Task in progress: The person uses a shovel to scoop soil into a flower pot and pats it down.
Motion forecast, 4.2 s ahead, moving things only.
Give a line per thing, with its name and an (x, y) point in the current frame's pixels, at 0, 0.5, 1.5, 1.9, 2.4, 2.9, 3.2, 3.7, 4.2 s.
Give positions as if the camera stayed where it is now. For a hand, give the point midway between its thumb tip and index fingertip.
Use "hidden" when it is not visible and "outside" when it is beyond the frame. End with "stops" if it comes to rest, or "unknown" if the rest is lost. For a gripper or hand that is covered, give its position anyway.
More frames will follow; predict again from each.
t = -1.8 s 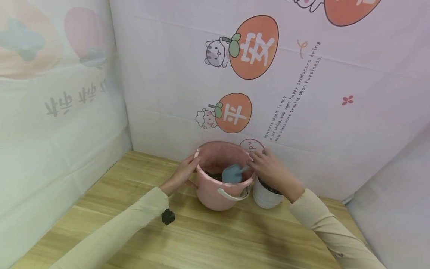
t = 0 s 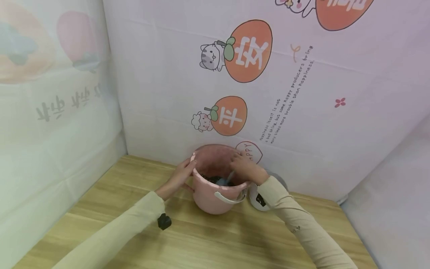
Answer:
small light blue shovel: (226, 180) (225, 180) (222, 179) (222, 174) (223, 169) (224, 164) (228, 166) (233, 164) (242, 161)
right hand: (235, 176) (235, 176) (232, 176) (235, 170) (236, 166) (240, 161) (242, 162) (247, 162) (254, 161)

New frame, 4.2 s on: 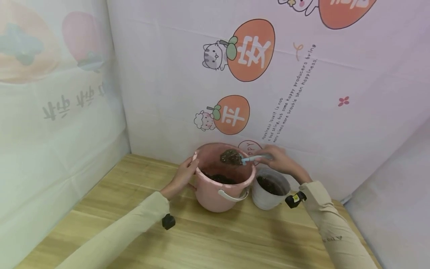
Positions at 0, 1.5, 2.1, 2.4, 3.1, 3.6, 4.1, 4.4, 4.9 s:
small light blue shovel: (245, 160) (276, 158) (281, 166) (285, 170) (290, 173) (293, 169) (292, 170) (284, 162) (274, 153)
right hand: (257, 160) (291, 160) (297, 167) (300, 171) (307, 171) (310, 166) (309, 167) (304, 161) (294, 152)

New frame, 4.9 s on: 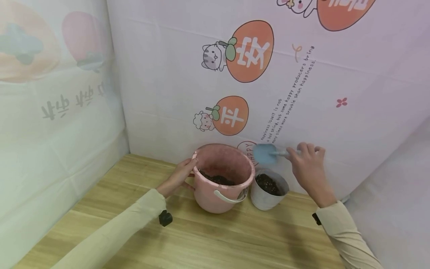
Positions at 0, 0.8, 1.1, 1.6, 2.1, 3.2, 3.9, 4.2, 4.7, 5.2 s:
small light blue shovel: (273, 154) (242, 160) (231, 171) (226, 170) (223, 175) (221, 175) (218, 178) (218, 178) (218, 177) (222, 174)
right hand: (292, 153) (260, 155) (247, 164) (240, 162) (237, 166) (235, 169) (231, 176) (230, 177) (229, 176) (236, 171)

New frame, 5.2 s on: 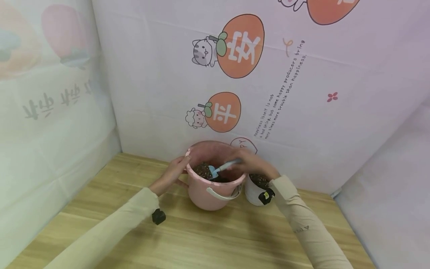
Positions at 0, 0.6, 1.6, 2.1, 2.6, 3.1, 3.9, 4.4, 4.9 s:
small light blue shovel: (216, 171) (219, 166) (231, 161) (238, 159) (245, 158) (254, 157) (275, 164) (279, 179) (278, 176)
right hand: (229, 168) (235, 164) (247, 161) (253, 160) (261, 160) (271, 158) (292, 166) (295, 178) (295, 172)

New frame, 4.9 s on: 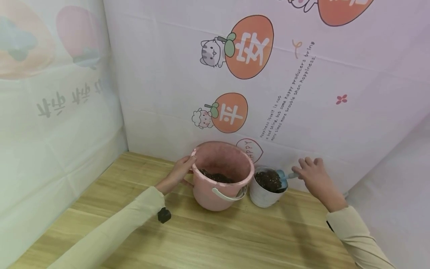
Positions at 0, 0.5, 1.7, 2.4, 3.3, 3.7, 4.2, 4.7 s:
small light blue shovel: (284, 178) (289, 172) (280, 152) (255, 149) (234, 167) (231, 175) (230, 175) (221, 176)
right hand: (301, 174) (311, 167) (303, 151) (276, 147) (245, 159) (238, 164) (239, 165) (235, 170)

